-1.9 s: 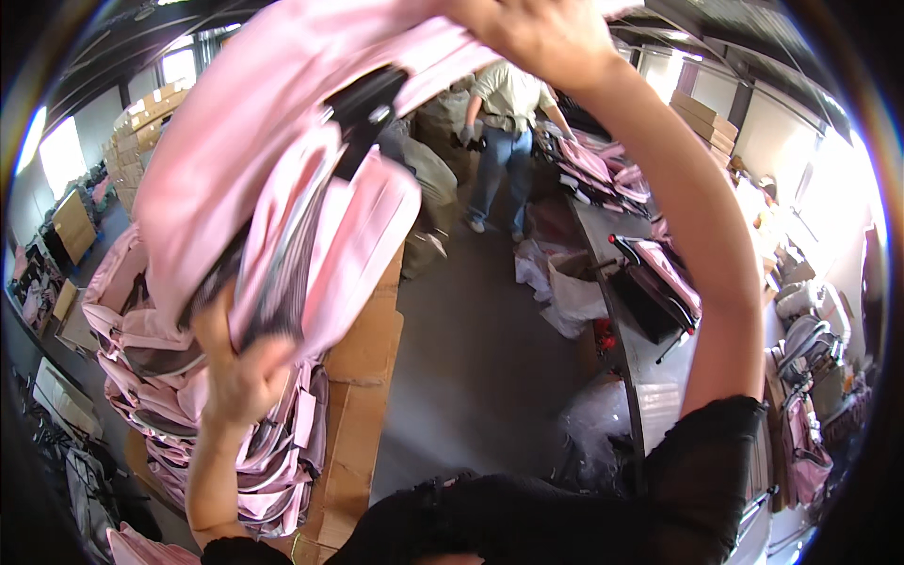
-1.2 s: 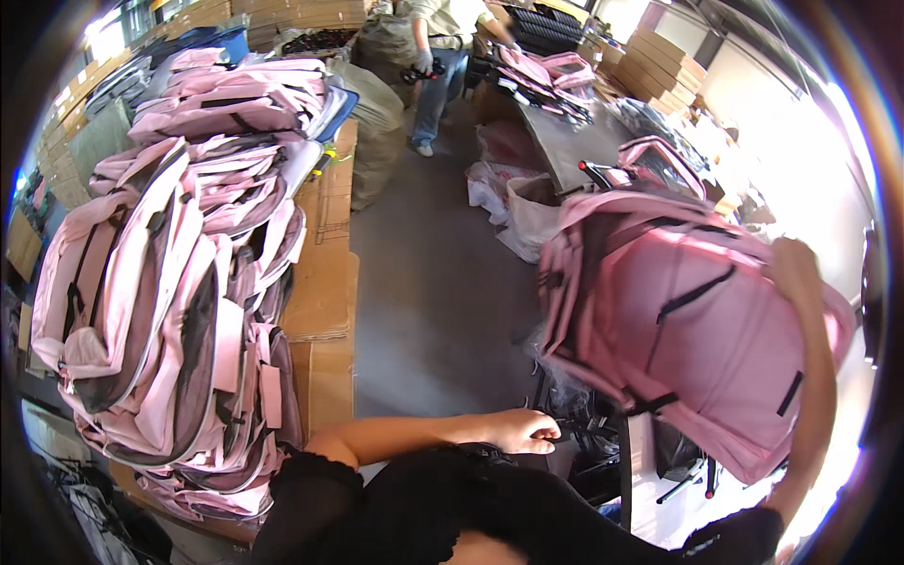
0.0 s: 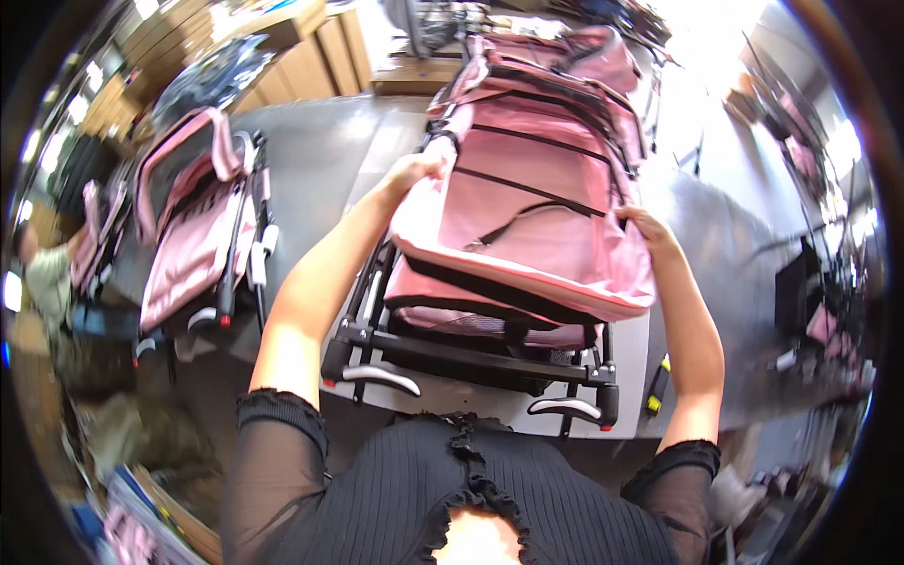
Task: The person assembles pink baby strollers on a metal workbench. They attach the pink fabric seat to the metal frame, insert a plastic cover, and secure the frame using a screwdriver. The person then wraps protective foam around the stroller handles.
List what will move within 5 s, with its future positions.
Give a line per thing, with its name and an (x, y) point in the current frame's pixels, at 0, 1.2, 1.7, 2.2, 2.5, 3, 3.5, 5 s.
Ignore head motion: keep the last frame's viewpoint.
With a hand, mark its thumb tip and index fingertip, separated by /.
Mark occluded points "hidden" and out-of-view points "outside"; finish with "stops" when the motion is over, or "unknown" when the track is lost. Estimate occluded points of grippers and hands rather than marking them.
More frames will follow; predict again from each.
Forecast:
pink fabric stroller seat with canopy: (525, 205) (472, 248) (480, 262) (481, 239) (483, 249) (488, 261) (489, 226) (521, 230)
left hand: (438, 171)/(445, 167) (388, 183)/(393, 186) (403, 218)/(383, 181) (420, 202)/(397, 159) (421, 244)/(433, 216) (455, 260)/(469, 234) (447, 45)/(418, 38) (410, 236)/(420, 200)
right hand: (615, 207)/(610, 208) (484, 326)/(476, 267) (582, 176)/(603, 167) (640, 172)/(636, 175) (631, 179)/(624, 175) (629, 163)/(634, 166) (646, 181)/(655, 174) (690, 158)/(680, 157)

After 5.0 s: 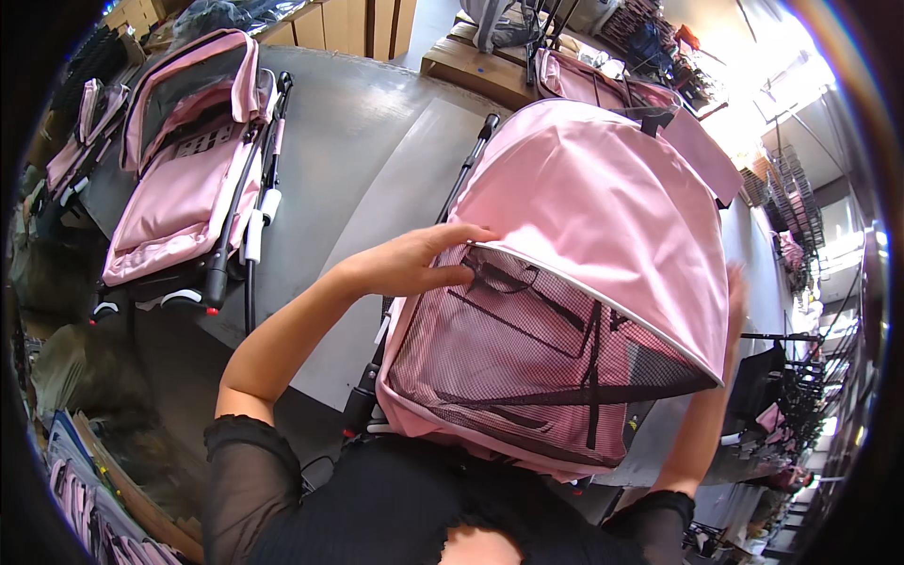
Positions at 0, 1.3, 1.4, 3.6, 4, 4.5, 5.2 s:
pink fabric stroller seat with canopy: (565, 290) hidden hidden (588, 125) (607, 187) (607, 187) (639, 427)
black stroller frame: (374, 374) (374, 374) (374, 374) (374, 374) (374, 374) (374, 374) (527, 477)
pink seat pad: hidden outside outside (547, 339) (511, 358) (537, 315) (513, 301)
printed instruction leaflet: hidden outside outside hidden hidden (544, 221) (544, 221)
left hand: (467, 275)/(486, 235) outside outside (505, 212)/(512, 182) (437, 309)/(448, 302) (544, 311)/(534, 260) (587, 476)/(589, 449)
right hand: (730, 275)/(720, 266) outside outside (622, 398)/(614, 385) (591, 381)/(587, 361) (579, 345)/(589, 315) (602, 411)/(626, 412)

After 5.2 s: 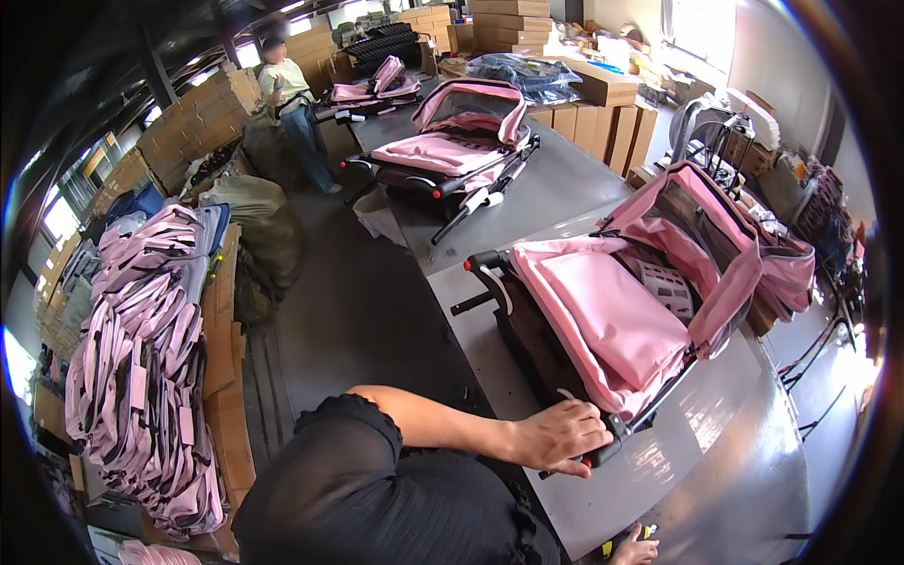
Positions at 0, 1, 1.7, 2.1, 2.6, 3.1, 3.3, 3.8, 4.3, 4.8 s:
pink fabric stroller seat with canopy: (650, 290) (661, 352) (664, 370) (660, 365) (643, 327) (607, 275) (605, 272) (584, 248) (590, 254) (605, 288)
black stroller frame: (551, 360) (589, 383) (629, 413) (624, 411) (585, 376) (531, 308) (537, 312) (534, 279) (543, 290) (542, 331)
yellow and black utility knife: (629, 540) (595, 485) (578, 469) (588, 469) (569, 490) (483, 240) (482, 212) (456, 219) (474, 223) (578, 523)
left hand: (593, 471)/(612, 435) (586, 453)/(616, 418) (580, 465)/(615, 414) (589, 462)/(616, 413) (572, 471)/(583, 454) (504, 272)/(513, 280) (521, 261)/(526, 277) (486, 268)/(513, 284) (494, 272)/(514, 284) (495, 302)/(495, 308)
right hand: (632, 523)/(651, 543) (581, 479)/(592, 461) (554, 469)/(567, 456) (567, 468)/(575, 458) (574, 501)/(538, 472) (537, 294)/(543, 307) (532, 254)/(545, 262) (495, 258)/(511, 239) (515, 249)/(529, 230) (638, 497)/(631, 507)

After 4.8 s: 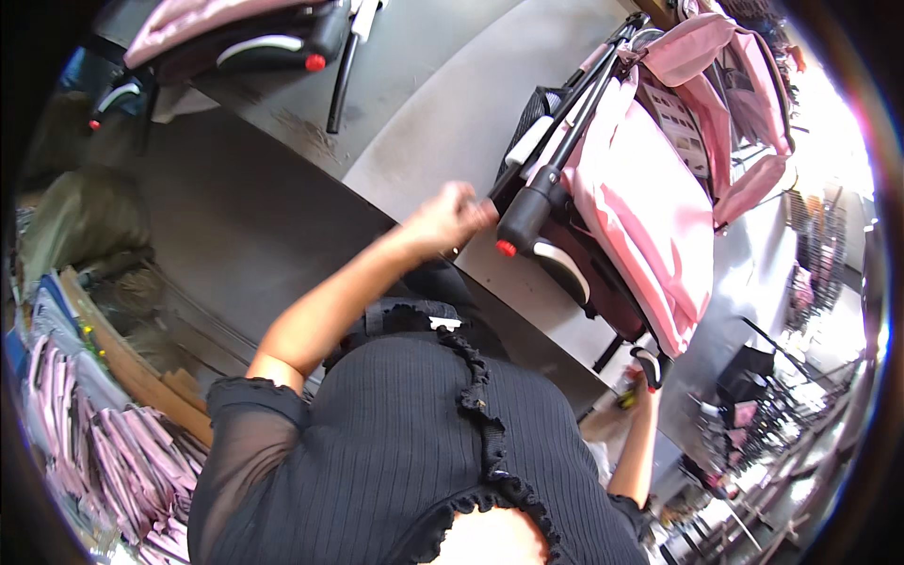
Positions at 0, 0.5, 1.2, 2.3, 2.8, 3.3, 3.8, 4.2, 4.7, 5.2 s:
pink fabric stroller seat with canopy: (657, 184) (592, 89) outside stops
black stroller frame: (572, 233) (518, 200) (356, 11) stops
yellow and black utility knife: (630, 395) (591, 338) (415, 128) (672, 348) stops
black stroller frame with pink band: (746, 381) (746, 381) (746, 381) (746, 381) (749, 356) (743, 363) (731, 364) (742, 346) (745, 331) (756, 351)
left hand: (486, 197)/(474, 188) (383, 191)/(381, 187) (257, 196)/(255, 196) (541, 160)/(526, 136) (715, 385)/(714, 378) (699, 397)/(692, 397) (680, 385)/(676, 389) (683, 381)/(675, 382) (679, 391)/(668, 387) (683, 391)/(674, 390)
right hand: (662, 352)/(654, 353) (603, 303)/(585, 300) (395, 144)/(407, 109) (682, 378)/(689, 376) (746, 426)/(743, 427) (764, 411)/(758, 404) (747, 415)/(751, 416) (762, 404)/(766, 404) (772, 380)/(773, 379) (806, 413)/(797, 415)

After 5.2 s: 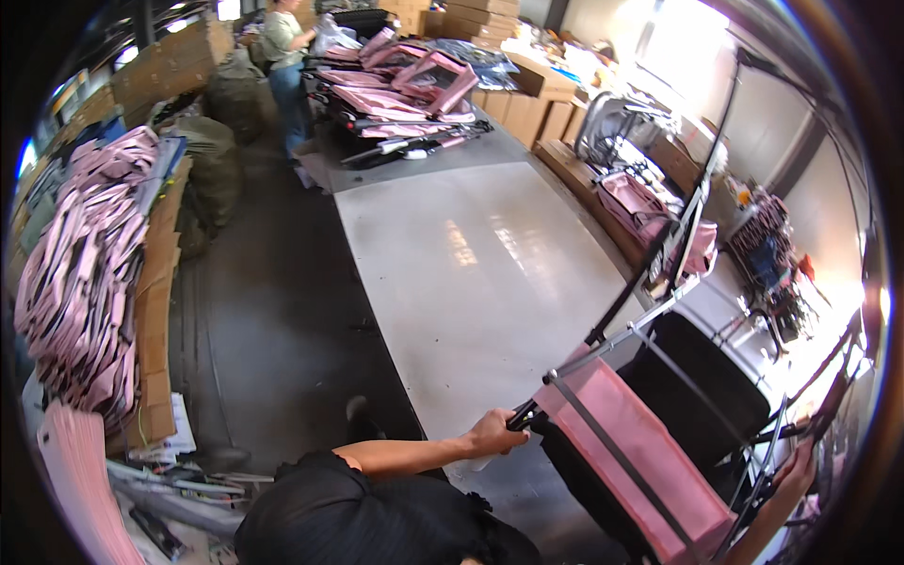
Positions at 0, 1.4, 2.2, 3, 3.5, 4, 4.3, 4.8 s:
black stroller frame with pink band: (671, 410) (470, 253) (483, 211) (474, 175) (476, 162) (483, 154) (490, 153) (493, 166)
left hand: (529, 433)/(516, 436) (360, 244)/(358, 244) (372, 183)/(372, 187) (392, 148)/(388, 167) (418, 130)/(421, 129) (463, 109)/(469, 97) (462, 104)/(466, 90) (412, 200)/(444, 189)

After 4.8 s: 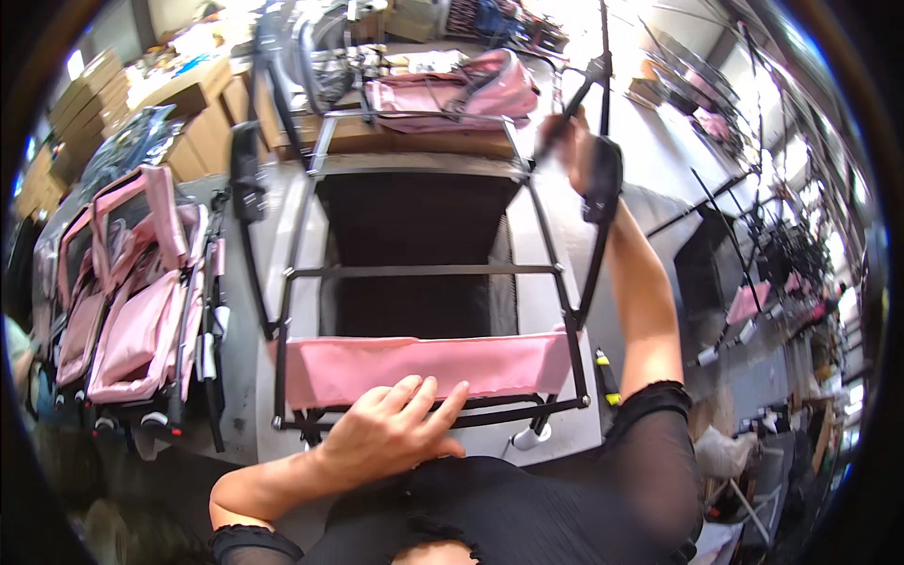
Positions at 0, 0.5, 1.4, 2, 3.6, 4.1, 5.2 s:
black stroller frame with pink band: (420, 268) (434, 241) (463, 267) (441, 262) (367, 467) (417, 249) (398, 272)
left hand: (452, 442)/(452, 385) (458, 359)/(449, 306) (296, 236)/(300, 247) (289, 282)/(313, 270) (325, 314)/(334, 304) (264, 455)/(271, 479) (219, 240)/(241, 290)
right hand: (580, 109)/(549, 117) (587, 215)/(572, 221) (601, 268)/(621, 252) (588, 297)/(593, 289) unknown

